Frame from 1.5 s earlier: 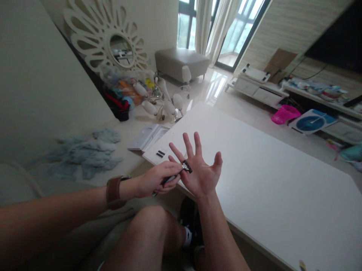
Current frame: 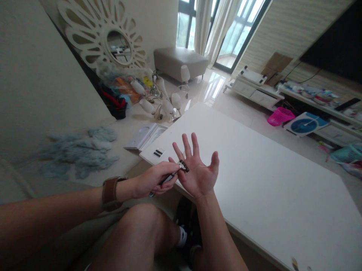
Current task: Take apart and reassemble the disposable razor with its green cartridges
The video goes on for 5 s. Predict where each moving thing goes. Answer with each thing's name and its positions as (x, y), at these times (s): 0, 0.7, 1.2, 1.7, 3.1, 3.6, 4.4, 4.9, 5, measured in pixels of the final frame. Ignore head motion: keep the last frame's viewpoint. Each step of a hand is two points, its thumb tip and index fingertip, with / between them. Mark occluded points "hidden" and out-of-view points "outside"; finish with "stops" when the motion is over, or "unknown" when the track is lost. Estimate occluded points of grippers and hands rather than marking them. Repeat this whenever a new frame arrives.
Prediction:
black and silver razor handle: (167, 178) (168, 179) (169, 178) (166, 183) (163, 188) (167, 185) (170, 181) stops
green and black razor cartridge: (184, 166) (184, 166) (183, 168) (175, 166) (173, 169) (180, 166) (186, 165) stops
left hand: (181, 164)/(171, 184) (182, 168)/(176, 181) (177, 167)/(177, 182) (176, 162)/(161, 178) (177, 166)/(175, 174) (180, 162)/(177, 172) (184, 166)/(181, 176) stops
right hand: (217, 150)/(196, 134) (214, 149)/(199, 134) (215, 150)/(198, 133) (214, 149)/(197, 134) (210, 149)/(189, 135) (209, 150)/(190, 135) (209, 151)/(188, 134) (211, 150)/(191, 134) (211, 150)/(191, 134)

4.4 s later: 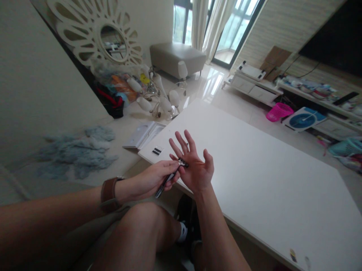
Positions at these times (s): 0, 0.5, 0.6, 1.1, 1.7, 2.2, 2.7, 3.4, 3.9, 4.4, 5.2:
black and silver razor handle: (168, 179) (168, 178) (168, 178) (168, 178) (168, 178) (167, 174) (161, 157) (162, 163) (166, 171) stops
green and black razor cartridge: (184, 163) (183, 163) (183, 162) (183, 163) (183, 162) (180, 158) (167, 146) (170, 148) (176, 153) stops
left hand: (182, 163)/(179, 173) (181, 163)/(177, 175) (181, 164)/(178, 175) (180, 164)/(178, 175) (181, 164)/(179, 175) (176, 158)/(178, 170) (180, 165)/(168, 163) (175, 163)/(169, 162) (173, 158)/(174, 169) stops
right hand: (206, 148)/(185, 131) (208, 147)/(188, 131) (208, 147)/(188, 131) (209, 147)/(189, 131) (209, 147)/(190, 131) (210, 146)/(192, 130) (217, 147)/(195, 130) (203, 147)/(184, 134) (177, 157)/(175, 147) (179, 158)/(177, 147) (176, 163)/(177, 149)

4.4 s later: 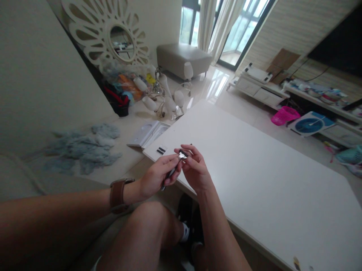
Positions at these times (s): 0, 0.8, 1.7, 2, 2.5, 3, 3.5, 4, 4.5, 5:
black and silver razor handle: (173, 172) (173, 171) (172, 166) (174, 163) (173, 158) (172, 154) (174, 153) (183, 170) (189, 192) (190, 198)
green and black razor cartridge: (184, 153) (185, 154) (182, 151) (181, 152) (178, 149) (175, 149) (177, 148) (193, 149) (234, 179) (235, 187)
left hand: (181, 157)/(179, 171) (180, 158)/(180, 169) (180, 154)/(174, 168) (182, 154)/(177, 164) (182, 149)/(178, 160) (179, 147)/(176, 161) (178, 148)/(175, 161) (187, 168)/(181, 182) (199, 197)/(186, 205) (202, 204)/(187, 210)
right hand: (186, 158)/(184, 147) (183, 162)/(184, 149) (181, 159)/(185, 148) (181, 158)/(185, 149) (180, 153)/(184, 147) (182, 151)/(184, 148) (181, 151)/(187, 145) (200, 149)/(195, 145) (229, 177)/(232, 176) (236, 192)/(233, 188)

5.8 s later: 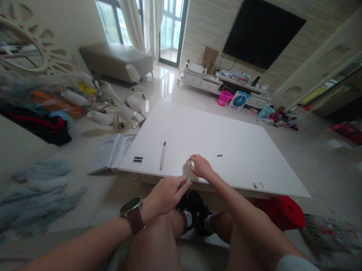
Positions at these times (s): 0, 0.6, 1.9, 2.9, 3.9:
black and silver razor handle: (183, 184) (184, 178) (185, 181) (180, 174) (154, 164)
green and black razor cartridge: (139, 157) (136, 157) (153, 163) (153, 155) (163, 157)
razor cartridge in clear tray: (137, 160) (134, 160) (149, 164) stops
left hand: (190, 183)/(184, 191) (189, 177)/(183, 187) (190, 180)/(184, 190) (187, 172)/(182, 184) (163, 150)/(160, 153)
right hand: (190, 165)/(188, 162) (138, 174)/(133, 161) (153, 164)/(153, 165) (153, 155)/(152, 157) (163, 157)/(165, 156)

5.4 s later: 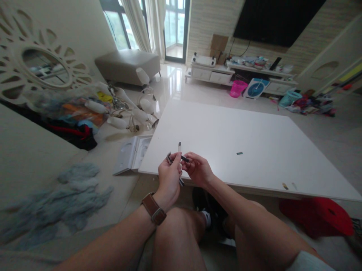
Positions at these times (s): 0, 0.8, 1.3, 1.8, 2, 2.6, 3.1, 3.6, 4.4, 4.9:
black and silver razor handle: (175, 169) (175, 169) (177, 169) (184, 172) (184, 172) (183, 172) (184, 173) (185, 171) (184, 172) (177, 163)
green and black razor cartridge: (185, 159) (186, 154) (187, 151) (186, 152) (186, 152) (187, 155) (188, 153) (190, 153) (193, 152) (192, 157)
left hand: (185, 152)/(181, 156) (186, 153)/(181, 157) (185, 155)/(182, 157) (186, 156)/(189, 162) (186, 155)/(188, 163) (186, 155)/(186, 163) (186, 156)/(185, 165) (189, 156)/(192, 166) (186, 156)/(193, 166) (188, 154)/(186, 150)
right hand: (188, 155)/(186, 158) (186, 157)/(186, 152) (190, 150)/(191, 149) (190, 151)/(188, 151) (190, 153)/(187, 152) (190, 158)/(189, 153) (191, 156)/(190, 151) (194, 153)/(191, 151) (195, 145)/(191, 150) (190, 150)/(187, 153)

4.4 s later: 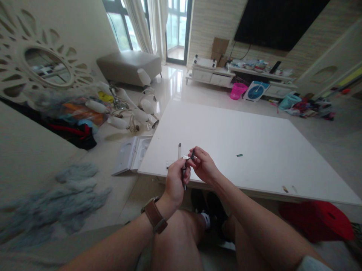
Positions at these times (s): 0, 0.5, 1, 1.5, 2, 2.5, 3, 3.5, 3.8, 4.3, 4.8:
black and silver razor handle: (184, 173) (177, 165) (177, 166) (176, 166) (178, 169) (189, 168) (189, 167) (189, 165) stops
left hand: (186, 157)/(193, 167) (188, 155)/(186, 151) (188, 156)/(187, 158) (187, 155)/(185, 156) (182, 155)/(183, 155) (192, 158)/(195, 170) (192, 158)/(195, 170) (194, 157)/(195, 170) (195, 158)/(194, 170) (194, 164)/(196, 169) (197, 161)/(198, 169)
right hand: (195, 147)/(192, 151) (190, 151)/(187, 154) (193, 150)/(192, 157) (195, 155)/(190, 154) (197, 153)/(192, 150) (196, 155)/(191, 153) (195, 156)/(191, 153) (196, 157)/(192, 154) (196, 157)/(191, 154) (198, 157)/(191, 154) (199, 156)/(191, 154)

